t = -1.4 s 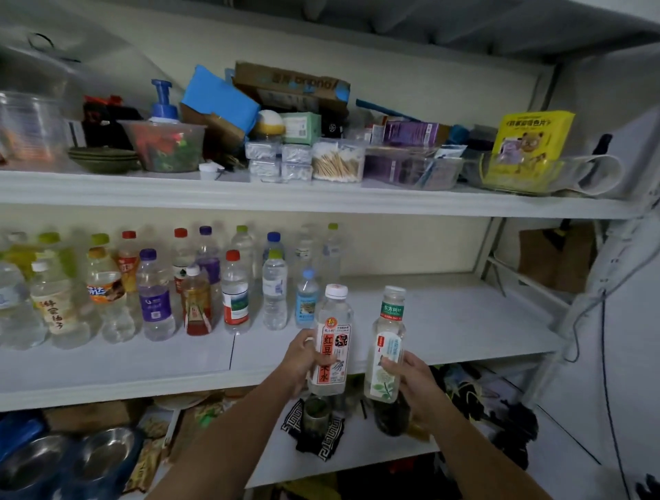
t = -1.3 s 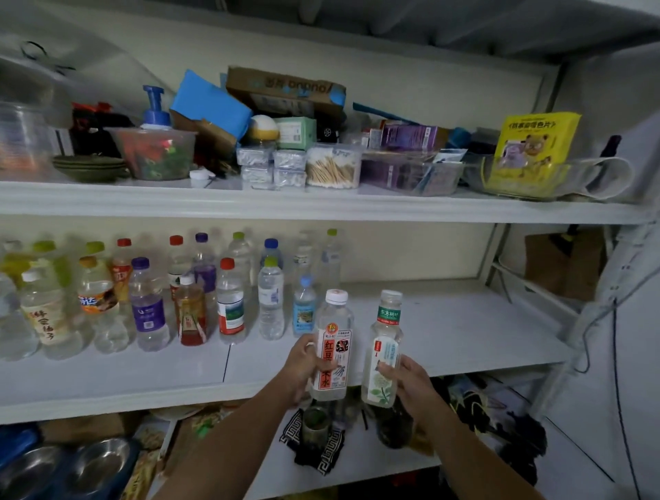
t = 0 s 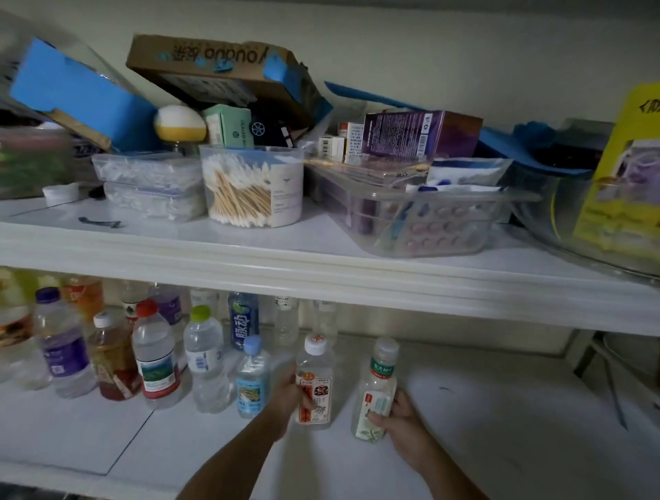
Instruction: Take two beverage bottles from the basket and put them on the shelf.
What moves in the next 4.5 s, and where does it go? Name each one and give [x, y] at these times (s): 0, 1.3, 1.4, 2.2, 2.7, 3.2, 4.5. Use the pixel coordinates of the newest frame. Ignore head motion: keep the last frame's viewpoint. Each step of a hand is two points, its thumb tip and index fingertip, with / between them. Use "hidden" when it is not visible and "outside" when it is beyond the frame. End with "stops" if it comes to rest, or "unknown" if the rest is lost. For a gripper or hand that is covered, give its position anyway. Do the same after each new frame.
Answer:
white-label tea bottle with green neck band: [376, 392] [373, 375] [373, 376] hidden hidden hidden hidden
left hand: [308, 411]/[315, 383] [318, 443]/[305, 385] [309, 462]/[289, 400] unknown
right hand: [367, 426]/[373, 396] [370, 429]/[381, 391] [368, 442]/[388, 401] outside unknown

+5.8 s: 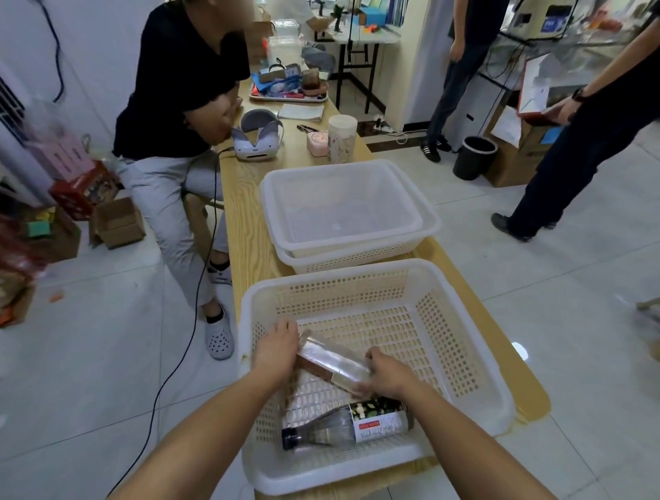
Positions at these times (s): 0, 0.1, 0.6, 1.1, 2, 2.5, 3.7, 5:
brown-capped bottle with orange label: [332, 363] [333, 364] [332, 361] [323, 355] [301, 338] [322, 311] hidden hidden
dark bottle with black cap: [349, 425] [349, 425] [352, 422] [394, 397] [405, 337] [418, 325] hidden hidden
left hand: [287, 342]/[291, 325] [286, 349]/[284, 331] [338, 347]/[313, 356] [341, 338]/[290, 353] [311, 310]/[315, 314] [329, 297]/[338, 295] unknown
right hand: [352, 389]/[365, 362] [366, 397]/[376, 367] [391, 425]/[390, 393] [415, 396]/[394, 372] [396, 362]/[397, 344] [410, 339]/[407, 326] unknown

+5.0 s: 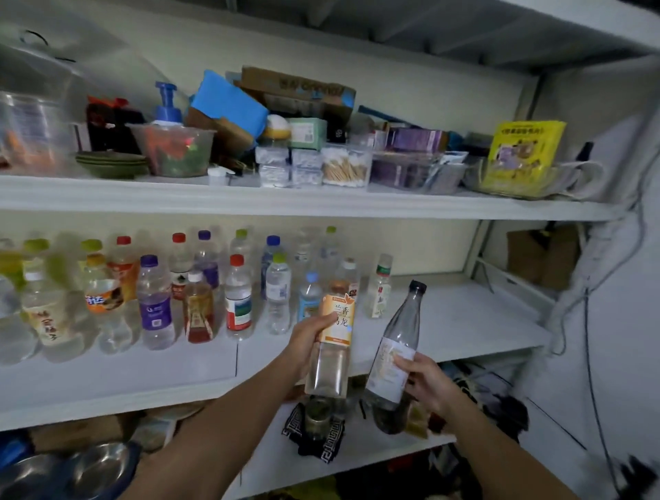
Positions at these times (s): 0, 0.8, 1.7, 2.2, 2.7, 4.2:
brown-capped bottle with orange label: [332, 342] [410, 310] [421, 289] [418, 288] stops
dark bottle with black cap: [397, 347] [451, 307] [459, 279] [451, 282] [452, 283] [443, 279]
left hand: [339, 321]/[341, 323] [417, 303]/[415, 296] [423, 291]/[416, 275] [423, 287]/[411, 269] [422, 287]/[412, 271] [415, 288]/[405, 271]
right hand: [392, 363]/[387, 354] [444, 324]/[443, 319] [449, 302]/[443, 290] [442, 306]/[432, 292] [432, 306]/[442, 289] [433, 303]/[426, 287]

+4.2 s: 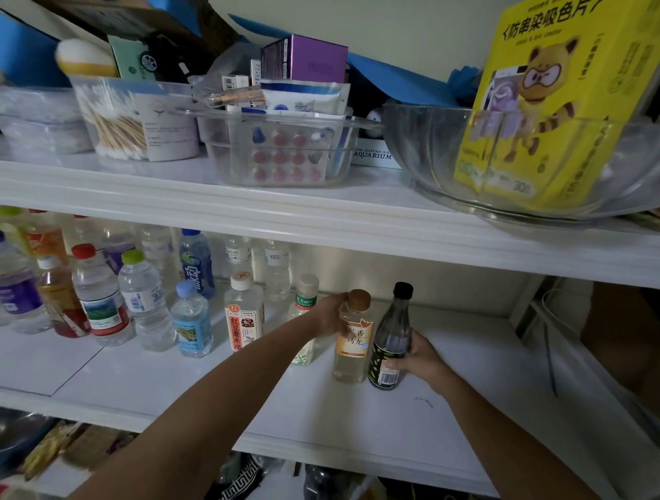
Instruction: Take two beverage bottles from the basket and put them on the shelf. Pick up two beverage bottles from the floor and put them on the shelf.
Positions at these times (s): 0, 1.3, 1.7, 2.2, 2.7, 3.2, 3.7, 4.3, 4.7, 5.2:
dark bottle with black cap: [391, 338] [397, 326] stops
left hand: [348, 338]/[352, 305] [128, 415]/[128, 335] outside outside outside outside outside outside outside outside
right hand: [385, 368]/[388, 337] [219, 428]/[281, 362] outside/[29, 395] outside outside outside outside outside outside outside

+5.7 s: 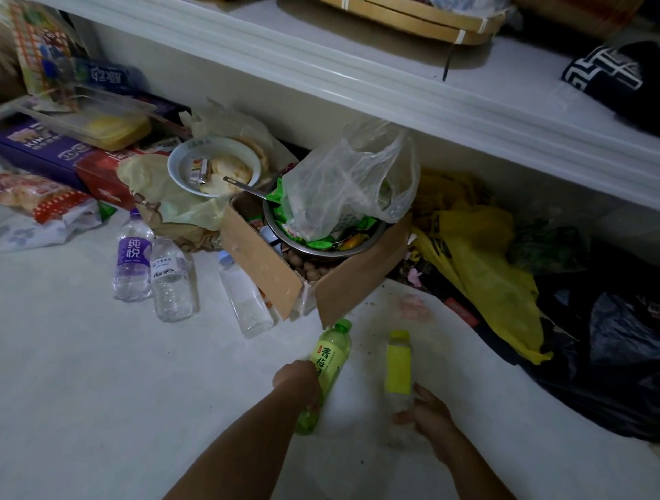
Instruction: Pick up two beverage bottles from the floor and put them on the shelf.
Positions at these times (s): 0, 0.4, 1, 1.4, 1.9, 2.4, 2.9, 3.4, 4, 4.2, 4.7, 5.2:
green tea bottle with green cap: [324, 373] [324, 375] [343, 383] [397, 302] hidden hidden hidden hidden hidden hidden hidden hidden
clear bottle with yellow cap and label: [399, 386] [402, 387] [391, 405] [465, 338] hidden hidden hidden hidden hidden hidden hidden hidden
left hand: [312, 400]/[306, 372] [316, 406]/[306, 376] [342, 418]/[333, 385] [391, 363]/[370, 291] unknown
right hand: [391, 421]/[407, 385] [374, 405]/[420, 392] [373, 423]/[370, 414] [444, 370]/[447, 344] unknown

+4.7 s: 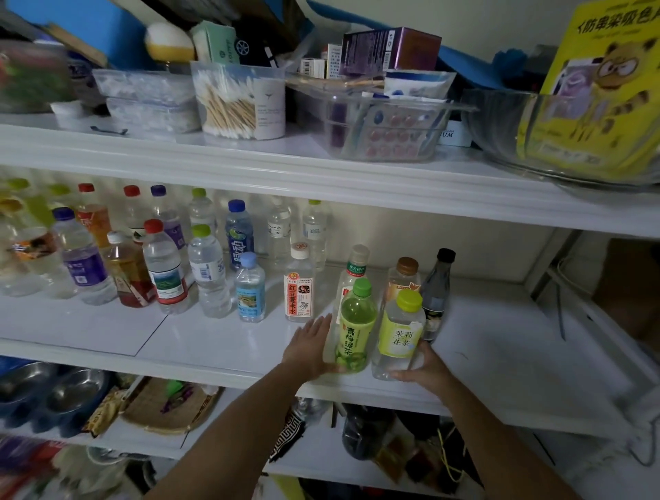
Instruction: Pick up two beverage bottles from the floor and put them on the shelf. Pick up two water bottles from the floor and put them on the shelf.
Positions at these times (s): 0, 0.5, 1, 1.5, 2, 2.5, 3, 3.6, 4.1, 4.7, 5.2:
left hand: [345, 368]/[327, 311] [229, 419]/[216, 344] outside outside outside outside outside outside outside outside outside
right hand: [391, 377]/[402, 340] [317, 438]/[368, 373] outside/[95, 437] outside outside outside outside outside outside outside outside

